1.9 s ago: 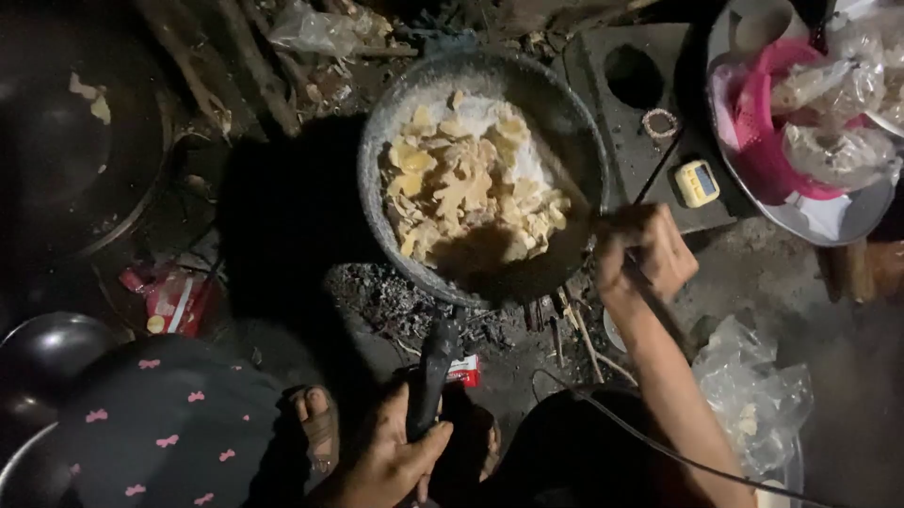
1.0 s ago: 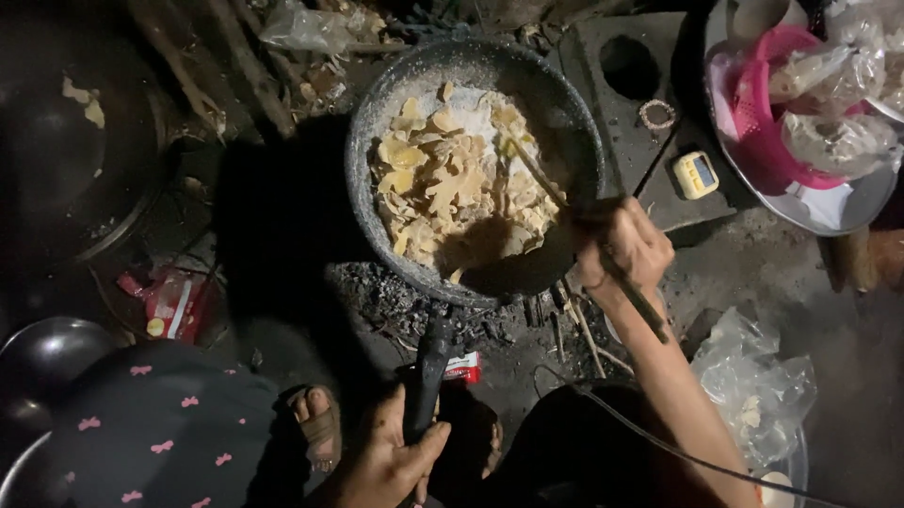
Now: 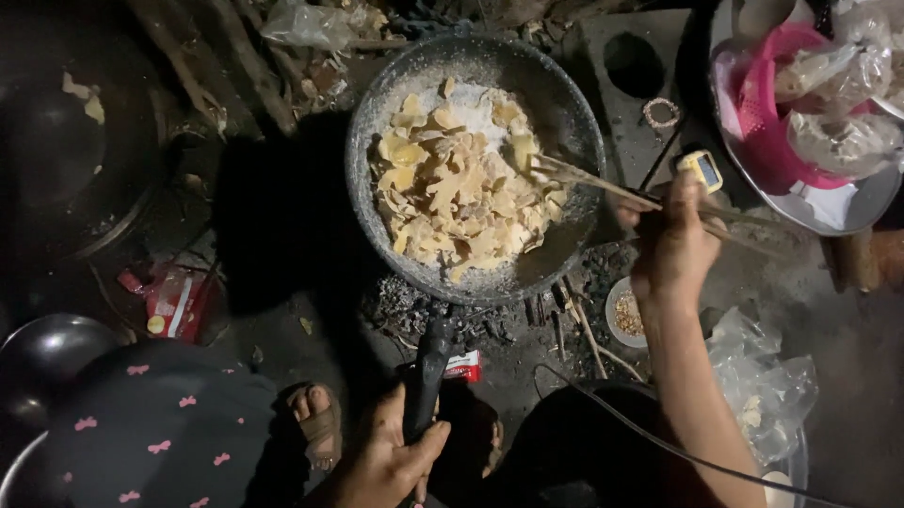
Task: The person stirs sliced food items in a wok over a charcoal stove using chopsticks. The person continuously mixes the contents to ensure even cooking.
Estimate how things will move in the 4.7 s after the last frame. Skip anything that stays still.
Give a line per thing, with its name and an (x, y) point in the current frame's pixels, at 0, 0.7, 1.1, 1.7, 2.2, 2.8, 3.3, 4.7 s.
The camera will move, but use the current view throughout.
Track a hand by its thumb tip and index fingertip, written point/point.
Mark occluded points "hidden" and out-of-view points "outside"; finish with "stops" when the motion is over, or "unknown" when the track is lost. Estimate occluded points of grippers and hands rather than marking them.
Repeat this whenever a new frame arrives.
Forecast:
gray speckled wok with black handle: (476, 168) (463, 166) (471, 167) (492, 158) (508, 113) (493, 107) (501, 129) (501, 123)
pair of long wooden chopsticks: (654, 205) (615, 221) (627, 218) (594, 175) (623, 143) (593, 173) (577, 144) (562, 178)
pile of sugared yellow food slices: (460, 181) (449, 178) (454, 179) (484, 151) (491, 109) (480, 119) (484, 131) (484, 132)
left hand: (436, 450)/(430, 412) (430, 433)/(414, 387) (442, 416)/(430, 392) (445, 407)/(454, 368) (444, 350)/(441, 338) (433, 338)/(425, 342) (433, 357)/(424, 351) (436, 361)/(435, 347)
right hand: (685, 173)/(675, 195) (606, 196)/(609, 224) (630, 214)/(619, 230) (585, 174)/(576, 166) (622, 122)/(619, 126) (547, 141)/(542, 173) (573, 128)/(573, 122) (592, 152)/(593, 167)

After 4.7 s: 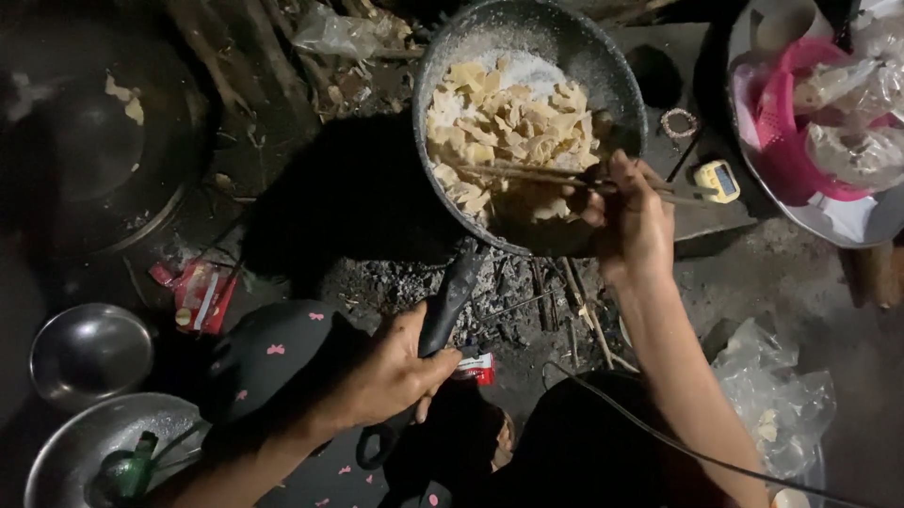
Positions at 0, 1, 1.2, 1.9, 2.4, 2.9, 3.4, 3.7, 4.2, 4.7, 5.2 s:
gray speckled wok with black handle: (530, 127) (545, 141) (538, 142) (536, 142) (540, 154) (535, 141) (526, 143) (529, 139) (532, 149) (533, 143) (526, 151)
pair of long wooden chopsticks: (586, 181) (586, 174) (652, 176) (636, 197) (549, 221) (579, 221) (547, 221) (565, 228) (567, 197) (582, 185) (582, 191)
pile of sugared yellow food slices: (511, 135) (534, 150) (529, 149) (526, 149) (532, 160) (525, 151) (518, 150) stops
left hand: (461, 354)/(460, 341) (466, 366)/(455, 359) (463, 364)/(465, 347) (461, 368)/(443, 361) (460, 371)/(454, 312) (455, 371)/(439, 314) (456, 368)/(467, 335) (457, 369)/(456, 354) (459, 372)/(444, 369) (458, 374)/(458, 356) (458, 372)/(460, 353)
right hand: (617, 156)/(617, 171) (618, 163)/(617, 176) (662, 160)/(657, 174) (664, 173)/(657, 180) (550, 208)/(565, 235) (590, 214)/(598, 230) (556, 206)/(551, 218) (600, 245)/(586, 240) (598, 214)/(570, 205) (604, 168)/(601, 183) (597, 165)/(609, 184)

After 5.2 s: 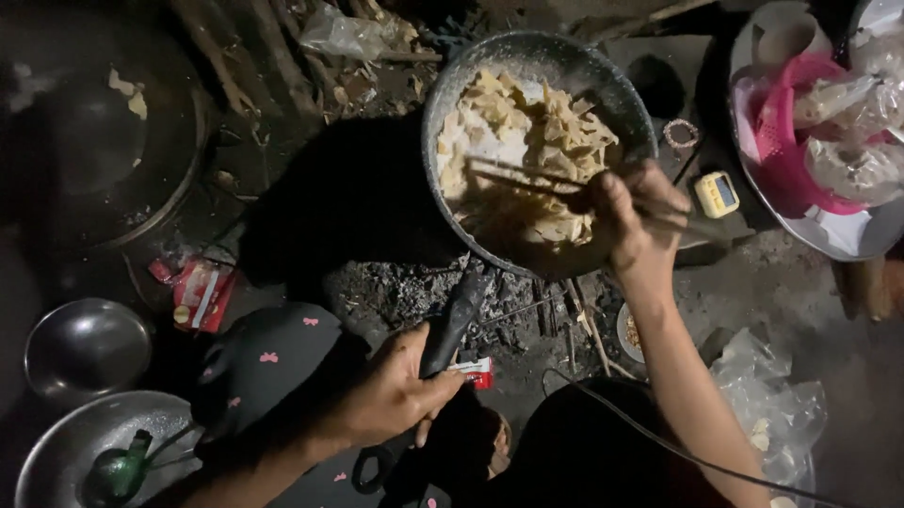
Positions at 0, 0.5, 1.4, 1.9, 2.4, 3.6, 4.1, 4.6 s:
gray speckled wok with black handle: (540, 155) (553, 156) (545, 157) (518, 139) (524, 135) (529, 137) stops
pair of long wooden chopsticks: (593, 196) (599, 175) (664, 165) (635, 218) (644, 190) (685, 182) (687, 214) (599, 227)
pile of sugared yellow food slices: (530, 155) (543, 158) (548, 158) (501, 150) (509, 138) (516, 138) (519, 143) (506, 149)
left hand: (467, 373)/(468, 355) (468, 381)/(446, 354) (463, 378)/(454, 369) (458, 355)/(454, 342) (462, 355)/(454, 347) (462, 363)/(453, 354) (465, 366)/(457, 358) (464, 364)/(465, 348)
right hand: (610, 171)/(621, 190) (616, 156)/(611, 173) (682, 156)/(703, 144) (638, 204)/(625, 215) (633, 164)/(636, 175) (707, 173)/(698, 187) (676, 183)/(666, 201) (608, 224)/(586, 225)

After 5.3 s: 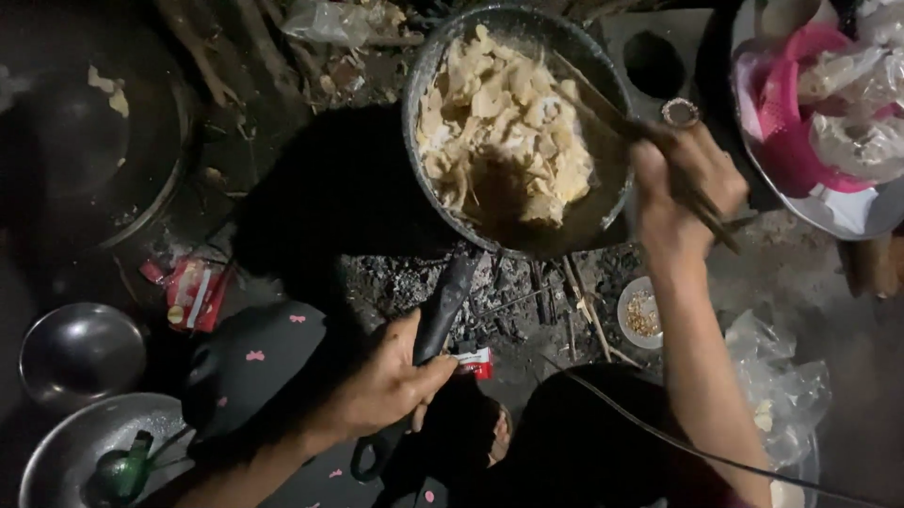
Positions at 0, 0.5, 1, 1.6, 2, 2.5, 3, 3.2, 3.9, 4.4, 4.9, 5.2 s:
gray speckled wok with black handle: (517, 130) (535, 90) (523, 103) (541, 105) (515, 97) (510, 98) (510, 107) (515, 111) (516, 114) (517, 112) (517, 112) (523, 126)
pair of long wooden chopsticks: (647, 150) (579, 140) (619, 159) (693, 149) (593, 196) (637, 152) (713, 157) (629, 144) (667, 118) (609, 136) (584, 200) (676, 124)
pile of sugared yellow food slices: (501, 127) (507, 97) (499, 111) (523, 106) (500, 102) (491, 97) (491, 108) (494, 107) (505, 113) (500, 121) (506, 148) (522, 137)
left hand: (457, 358)/(464, 329) (467, 319)/(455, 322) (457, 345)/(451, 332) (471, 353)/(458, 354) (460, 325)/(453, 332) (462, 321)/(453, 326) (454, 337)/(440, 335) (462, 332)/(447, 339) (455, 342)/(447, 337) (457, 347)/(436, 344) (455, 346)/(442, 337) (455, 354)/(456, 338)
right hand: (645, 145)/(637, 158) (591, 121)/(589, 138) (637, 150)/(616, 154) (718, 147)/(705, 162) (620, 170)/(621, 182) (629, 141)/(625, 159) (723, 131)/(715, 135) (642, 140)/(630, 160) (688, 117)/(677, 118) (606, 123)/(597, 112) (613, 182)/(595, 189) (702, 124)/(698, 128)

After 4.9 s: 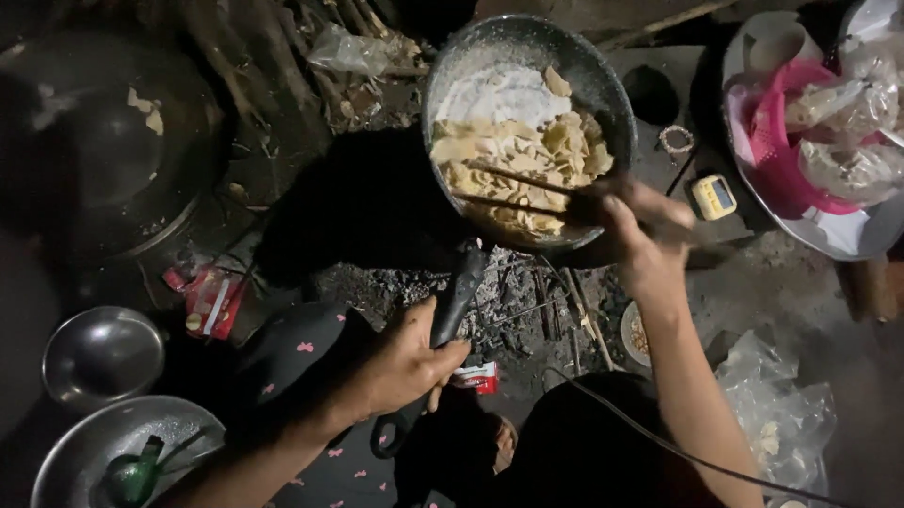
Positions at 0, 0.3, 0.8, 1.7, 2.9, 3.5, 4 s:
gray speckled wok with black handle: (530, 133) (535, 145) (521, 131) (517, 131) (537, 152) (548, 174) (524, 158)
pair of long wooden chopsticks: (590, 212) (672, 146) (603, 213) (638, 208) (687, 210) (725, 198) (633, 239)
pile of sugared yellow food slices: (520, 164) (533, 155) (511, 160) (504, 147) (519, 154) (528, 165) (496, 161)
left hand: (469, 345)/(457, 336) (470, 352)/(470, 338) (467, 338)/(474, 313) (462, 347)/(463, 332) (478, 369)/(465, 365) (479, 411)/(460, 406) (461, 386)/(455, 378)
right hand: (617, 195)/(600, 202) (695, 146)/(692, 149) (642, 203)/(627, 210) (681, 181)/(663, 202) (725, 202)/(717, 219) (755, 194)/(744, 197) (648, 224)/(646, 225)

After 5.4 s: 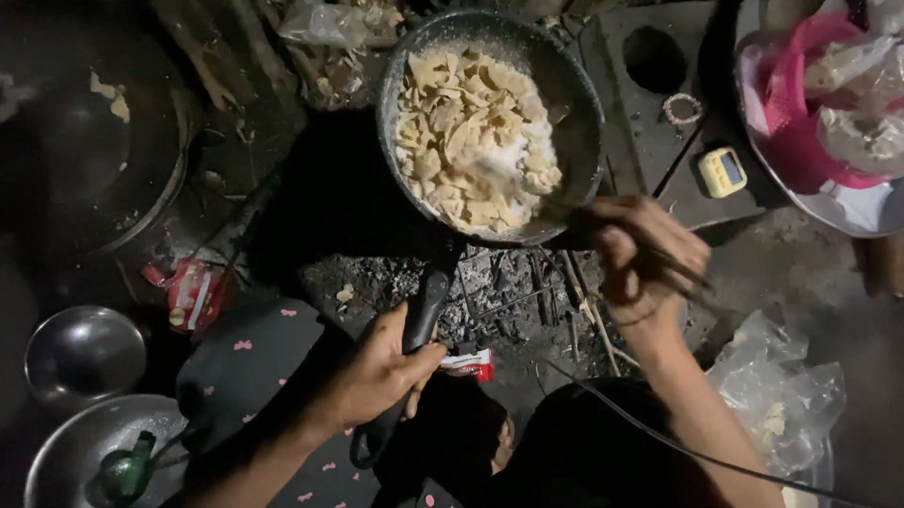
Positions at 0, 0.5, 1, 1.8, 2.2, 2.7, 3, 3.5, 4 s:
gray speckled wok with black handle: (490, 128) (509, 144) (496, 138) (489, 152) (496, 155) (495, 153) (499, 155) (491, 152) (496, 157)
pair of long wooden chopsticks: (600, 229) (624, 142) (554, 211) (582, 237) (675, 197) (599, 243) (689, 192) (638, 257) (662, 223)
pile of sugared yellow food slices: (472, 135) (501, 140) (481, 150) (478, 160) (502, 152) (479, 163) (494, 158) (479, 158) (490, 160)
left hand: (443, 349)/(436, 346) (448, 370)/(451, 354) (437, 374)/(444, 345) (437, 381)/(434, 370) (439, 386)/(439, 372) (438, 385)/(441, 355) (441, 392)/(437, 376) (434, 387)/(440, 355) (437, 392)/(435, 381)
right hand: (645, 228)/(635, 229) (652, 151)/(642, 152) (597, 196)/(582, 197) (595, 252)/(586, 249) (695, 164)/(689, 172) (630, 234)/(630, 256) (727, 200)/(712, 184) (661, 241)/(646, 262) (654, 205)/(652, 221)

